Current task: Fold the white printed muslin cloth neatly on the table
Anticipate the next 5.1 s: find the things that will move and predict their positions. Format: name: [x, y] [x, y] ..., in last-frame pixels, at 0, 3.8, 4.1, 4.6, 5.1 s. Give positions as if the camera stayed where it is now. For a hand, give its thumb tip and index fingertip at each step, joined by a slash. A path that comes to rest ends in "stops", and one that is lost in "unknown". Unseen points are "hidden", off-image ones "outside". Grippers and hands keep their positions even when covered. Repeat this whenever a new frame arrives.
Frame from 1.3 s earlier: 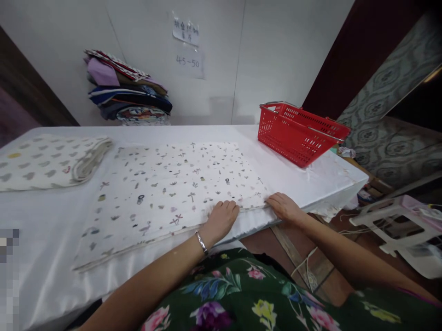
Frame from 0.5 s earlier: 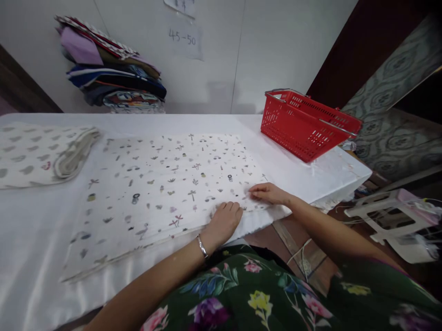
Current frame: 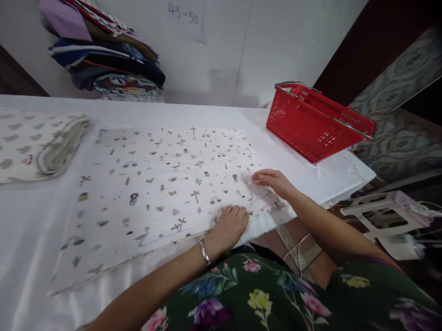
white printed muslin cloth: [174, 178] [199, 166] [194, 170] [200, 172] [200, 173]
right hand: [257, 178]/[253, 177] [198, 192]/[193, 178] [207, 196]/[197, 182] [213, 210]/[204, 196] [211, 210]/[202, 196]

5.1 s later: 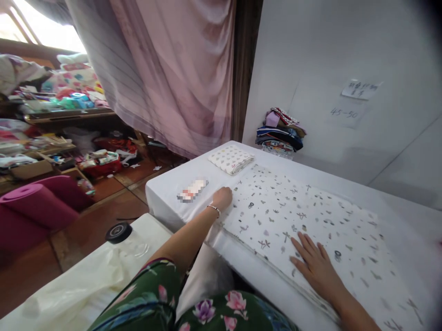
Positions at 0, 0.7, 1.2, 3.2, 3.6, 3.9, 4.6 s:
white printed muslin cloth: [303, 219] [299, 216] [298, 215] [280, 217] [288, 209] [289, 208] [285, 207]

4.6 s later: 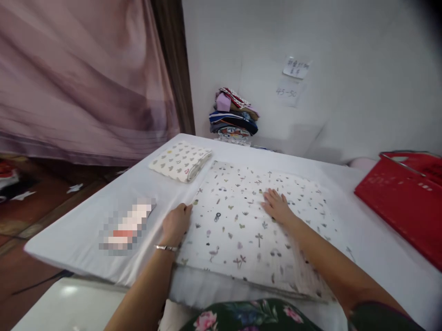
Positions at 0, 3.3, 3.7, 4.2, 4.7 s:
white printed muslin cloth: [254, 207] [258, 207] [258, 208] [254, 210] [249, 199]
left hand: [190, 206]/[188, 213] [187, 213]/[179, 214] [190, 211]/[184, 222] [185, 230]/[178, 240] [186, 207]/[183, 212]
right hand: [262, 205]/[264, 195] [322, 198]/[326, 195] [266, 175]/[265, 169] [229, 170]/[231, 164] [233, 154]/[235, 153]

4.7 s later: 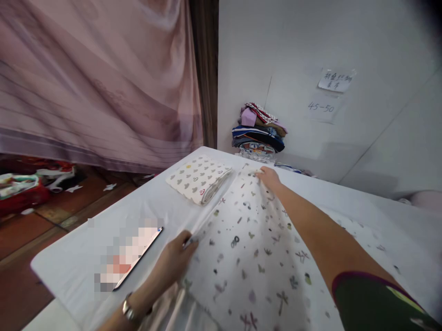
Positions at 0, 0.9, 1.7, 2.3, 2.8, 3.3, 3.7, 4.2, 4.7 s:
white printed muslin cloth: [276, 239] [286, 224] [283, 226] [290, 258] [286, 284] [278, 258] [280, 251] [282, 265] [281, 259]
left hand: [196, 240]/[192, 245] [224, 182]/[221, 179] outside outside outside outside outside outside outside
right hand: [257, 174]/[259, 172] [343, 205]/[349, 204] [378, 265]/[376, 267] outside/[381, 329] outside outside/[416, 324] outside outside outside/[418, 328]

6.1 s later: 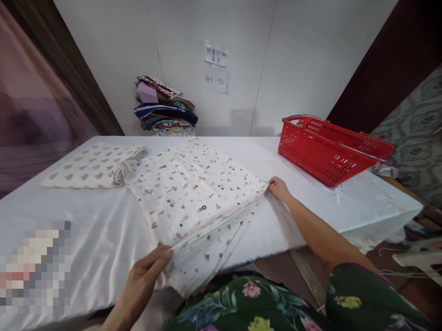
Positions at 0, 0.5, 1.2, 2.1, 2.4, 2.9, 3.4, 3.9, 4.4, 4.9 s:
left hand: [172, 252]/[177, 257] [164, 231]/[163, 238] [230, 246]/[226, 243] [225, 231]/[226, 235] [221, 195]/[222, 192] [220, 182]/[217, 175] [220, 181]/[217, 175] [252, 205]/[250, 196] [247, 192]/[246, 194] [255, 201]/[259, 195]
right hand: [270, 186]/[268, 185] [266, 184]/[265, 185] [268, 185]/[267, 186] [267, 185]/[264, 186] [270, 188]/[268, 189] [277, 189]/[275, 191] [279, 190]/[278, 192] [278, 188]/[275, 189] [279, 190]/[277, 190] [278, 189]/[274, 186]

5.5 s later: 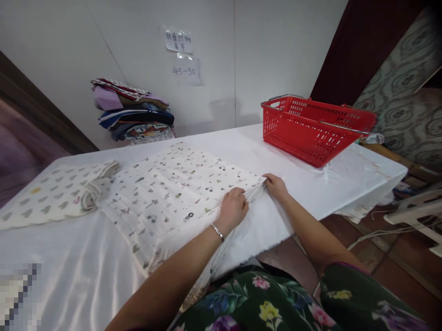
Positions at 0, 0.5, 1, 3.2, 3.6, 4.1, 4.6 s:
white printed muslin cloth: [177, 196] [177, 196] [178, 196] [195, 200] [193, 177] [191, 177] [186, 178]
right hand: [268, 181]/[262, 178] [268, 181]/[262, 177] [267, 182]/[262, 178] [201, 146]/[204, 145] [208, 138]/[214, 140] [233, 162]/[238, 163] [242, 176]/[241, 169]

